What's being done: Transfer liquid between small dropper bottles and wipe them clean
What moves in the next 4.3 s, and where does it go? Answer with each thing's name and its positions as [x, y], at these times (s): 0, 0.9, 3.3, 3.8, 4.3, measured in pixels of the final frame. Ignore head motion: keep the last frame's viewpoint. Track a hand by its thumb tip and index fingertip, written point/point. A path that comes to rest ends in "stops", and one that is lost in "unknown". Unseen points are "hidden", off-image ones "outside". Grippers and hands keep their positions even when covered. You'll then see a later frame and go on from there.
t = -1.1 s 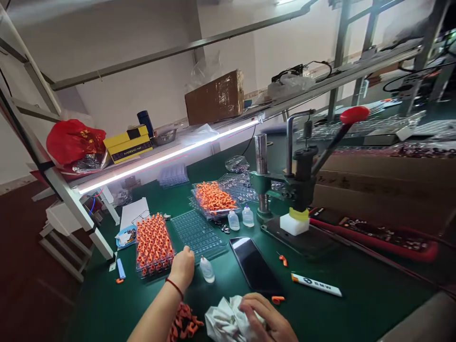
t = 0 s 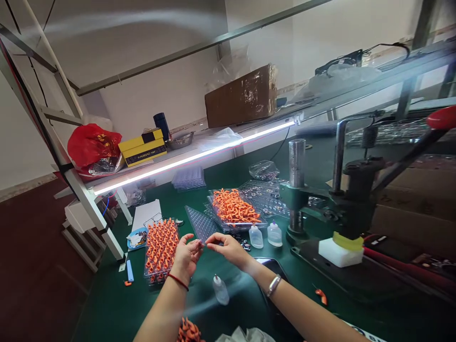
empty clear plastic tray: [202, 226] [210, 233] outside stops
slim light blue tool: [130, 271] [130, 271] [130, 271] [139, 265] [152, 256]
crumpled white cloth: [246, 337] [246, 337] [246, 337] [246, 337] outside
left hand: [194, 235]/[195, 234] [203, 230]/[208, 233] unknown
right hand: [203, 243]/[204, 245] [206, 239]/[209, 245] [188, 248]/[188, 246] [111, 278]/[115, 270] [157, 276]/[154, 263]

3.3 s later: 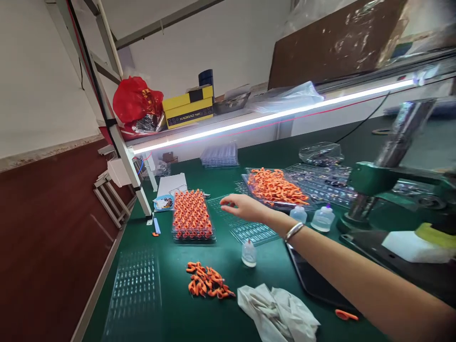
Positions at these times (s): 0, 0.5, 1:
slim light blue tool: [157, 226] [168, 218] [187, 206]
right hand: [218, 209]/[218, 208] [143, 222]/[145, 217] [197, 220]/[193, 210]

